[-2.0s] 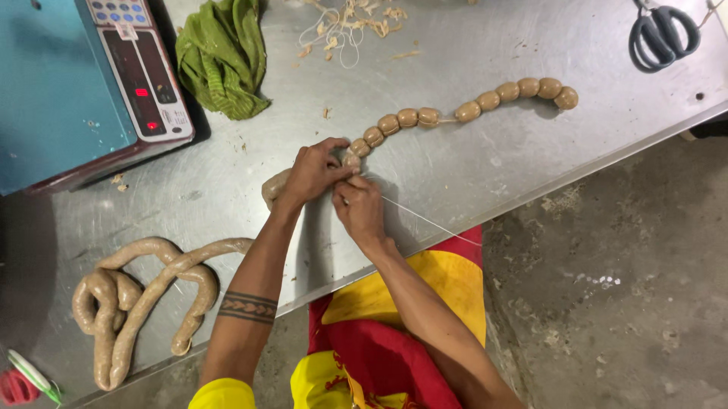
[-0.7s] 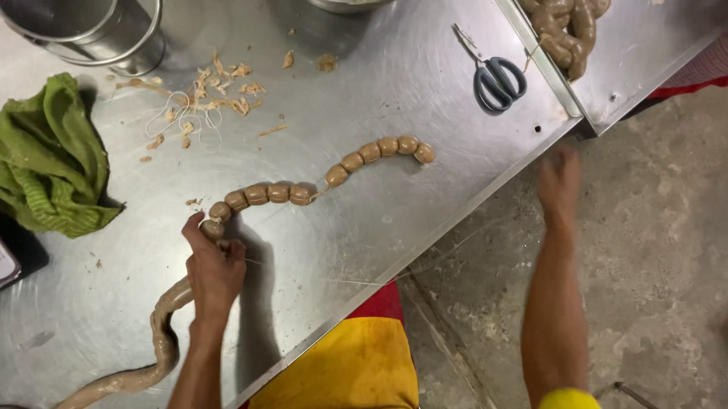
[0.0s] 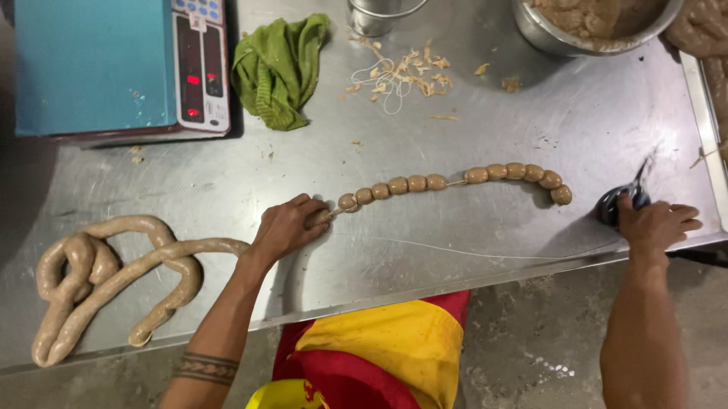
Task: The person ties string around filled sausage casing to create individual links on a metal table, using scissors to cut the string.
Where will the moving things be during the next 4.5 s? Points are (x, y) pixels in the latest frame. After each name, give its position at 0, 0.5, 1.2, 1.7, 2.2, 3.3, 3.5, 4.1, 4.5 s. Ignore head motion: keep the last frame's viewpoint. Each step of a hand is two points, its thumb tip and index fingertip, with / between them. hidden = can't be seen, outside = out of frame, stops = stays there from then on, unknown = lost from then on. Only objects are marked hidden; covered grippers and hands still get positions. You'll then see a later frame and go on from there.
dark-handled scissors: (628, 198) (439, 267) (456, 240) hidden hidden (717, 203) stops
chain of tied sausage links: (455, 181) (455, 181) (455, 181) (479, 186) hidden hidden hidden hidden hidden
long filled sausage casing: (159, 254) (163, 260) (174, 256) (171, 252) (171, 252) (314, 197) (328, 188) (277, 228) (278, 226)
long white string: (466, 252) (466, 252) (466, 252) (466, 252) (466, 252) (570, 256) (576, 321) (508, 343) (457, 322)
left hand: (327, 224)/(323, 205) (324, 233)/(325, 222) (328, 237)/(317, 206) (429, 196)/(432, 180) outside (315, 222)/(308, 205) (339, 217)/(331, 184) (436, 328)/(446, 339) (419, 278)/(413, 264)
right hand: (622, 197)/(661, 214) (499, 269)/(462, 252) (477, 252)/(467, 249) (526, 156)/(546, 151) (411, 198)/(423, 183) (612, 298)/(603, 296) outside (487, 345)/(474, 331) (437, 347)/(426, 339)

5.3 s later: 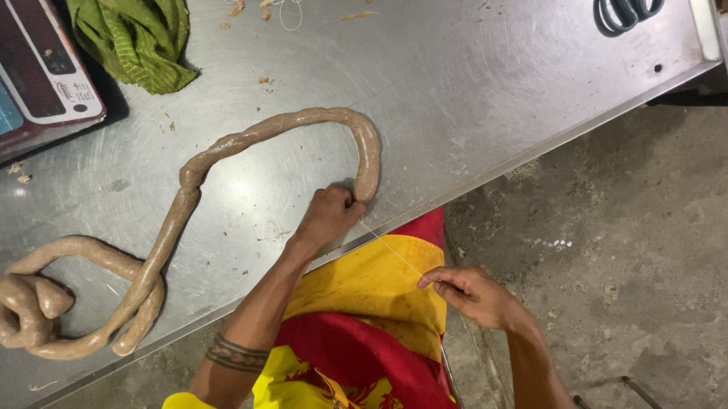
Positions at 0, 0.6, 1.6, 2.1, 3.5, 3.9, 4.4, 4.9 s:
dark-handled scissors: (626, 11) (626, 11) (626, 11) (626, 11) outside (479, 212) (411, 258) (364, 244)
long filled sausage casing: (184, 204) (192, 205) (195, 199) (198, 197) (199, 193) (200, 198) (205, 207) (198, 212)
long white string: (394, 252) (431, 229) (414, 225) (388, 257) (400, 222) stops
left hand: (357, 206)/(347, 213) (346, 206)/(348, 210) (363, 210)/(360, 218) (347, 240)/(337, 206) (360, 218)/(359, 215) (357, 224)/(356, 222) (352, 220)/(353, 219) (345, 221)/(346, 217)
right hand: (440, 291)/(425, 287) (509, 230)/(488, 242) (473, 240)/(466, 241) (420, 282)/(416, 285) (627, 5)/outside (480, 205)/(466, 214) (452, 246)/(432, 279) (398, 237)/(398, 259)

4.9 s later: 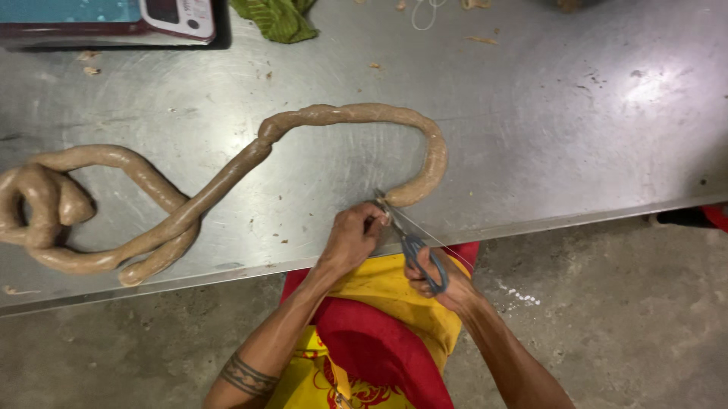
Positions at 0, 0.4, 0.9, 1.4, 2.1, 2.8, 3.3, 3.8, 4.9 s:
dark-handled scissors: (414, 248) (587, 234) (636, 103) (689, 114) stops
long filled sausage casing: (239, 165) (260, 155) (216, 159) (244, 218) (317, 154) (324, 172) (309, 156) (302, 172) (276, 196)
long white string: (435, 239) (435, 239) (435, 239) (435, 239) (435, 239) (533, 153) (534, 221) (593, 195) (539, 184)
left hand: (382, 218)/(384, 215) (177, 71)/(187, 82) (207, 192)/(185, 197) (140, 227)/(123, 205) (321, 168)/(301, 168) (500, 148)/(507, 128) (502, 133)/(521, 97) (485, 128)/(502, 87) (470, 140)/(501, 93)
right hand: (428, 248)/(416, 268) (592, 261)/(558, 249) (615, 124)/(636, 126) (492, 174)/(496, 158) (427, 120)/(446, 79) (525, 166)/(573, 143) (629, 392)/(629, 388) (494, 154)/(521, 120) (556, 185)/(600, 164)

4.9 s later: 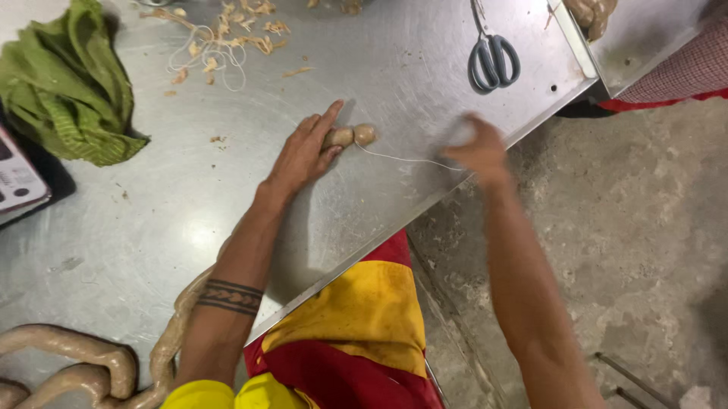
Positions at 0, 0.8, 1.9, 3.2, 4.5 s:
long filled sausage casing: (191, 295) (183, 306) (182, 301) (191, 298) (188, 329)
long white string: (415, 160) (414, 224) (399, 226) (432, 192) (387, 195)
left hand: (338, 153)/(338, 104) (337, 161)/(351, 157) (324, 168)/(337, 161) (315, 202)/(330, 177) (303, 206)/(272, 160)
right hand: (438, 149)/(464, 112) (512, 335)/(507, 336) (509, 341)/(496, 330) (581, 266)/(577, 247) (407, 170)/(413, 150)

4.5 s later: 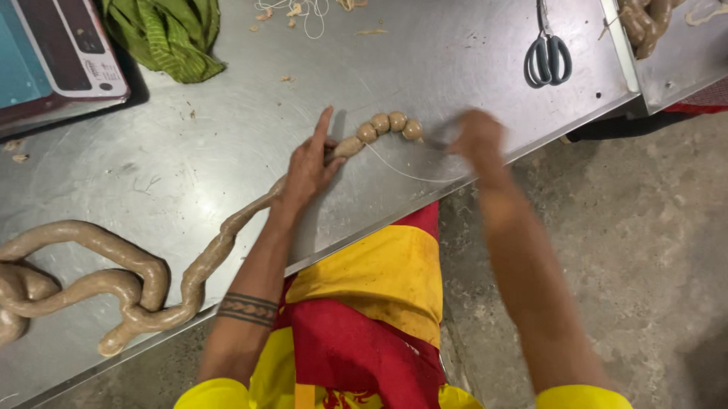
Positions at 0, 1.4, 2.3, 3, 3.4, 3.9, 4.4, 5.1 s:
long filled sausage casing: (216, 250) (207, 259) (216, 256) (217, 251) (208, 261) (207, 265) (195, 274) (212, 268)
long white string: (415, 177) (363, 197) (415, 156) (405, 173) (415, 235) (441, 179) (354, 236) (390, 193)
left hand: (345, 161)/(329, 108) (323, 169)/(317, 156) (334, 179)/(334, 174) (330, 188)/(335, 186) (325, 183)/(324, 185) (321, 208)/(320, 182) (329, 190)/(317, 161) (308, 165)/(314, 167)
right hand: (444, 153)/(452, 136) (401, 254)/(396, 218) (462, 174)/(493, 131) (461, 156)/(470, 132) (510, 312)/(509, 292) (563, 175)/(569, 158) (435, 304)/(431, 277) (430, 157)/(445, 124)

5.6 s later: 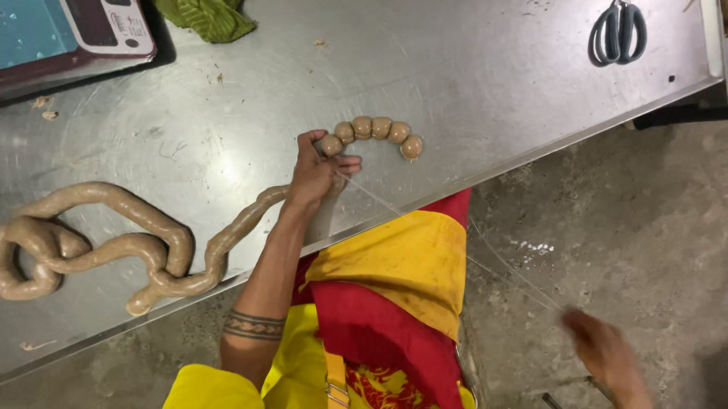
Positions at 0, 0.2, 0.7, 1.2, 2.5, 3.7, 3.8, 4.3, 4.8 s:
long filled sausage casing: (225, 241) (229, 241) (232, 233) (252, 165) (262, 177) (276, 175) (276, 175) (269, 178) (268, 175)
long white string: (444, 241) (398, 229) (440, 151) (440, 151) (440, 151) (440, 151) hidden hidden hidden
thin pricking pin: hidden hidden hidden hidden hidden hidden hidden (375, 77) (394, 63)
left hand: (342, 158)/(330, 132) (355, 149)/(342, 135) (228, 258)/(202, 253) (214, 224)/(191, 205) (258, 209)/(242, 195) outside (324, 113)/(327, 107) (359, 103)/(342, 74) (347, 100)/(342, 80)
right hand: (520, 323)/(505, 309) (520, 341)/(513, 337) (534, 216)/(540, 205) (492, 72)/(488, 41) (266, 144)/(255, 103) (472, 138)/(469, 122) (417, 131)/(418, 96) (385, 70)/(386, 75) (404, 58)/(402, 64)

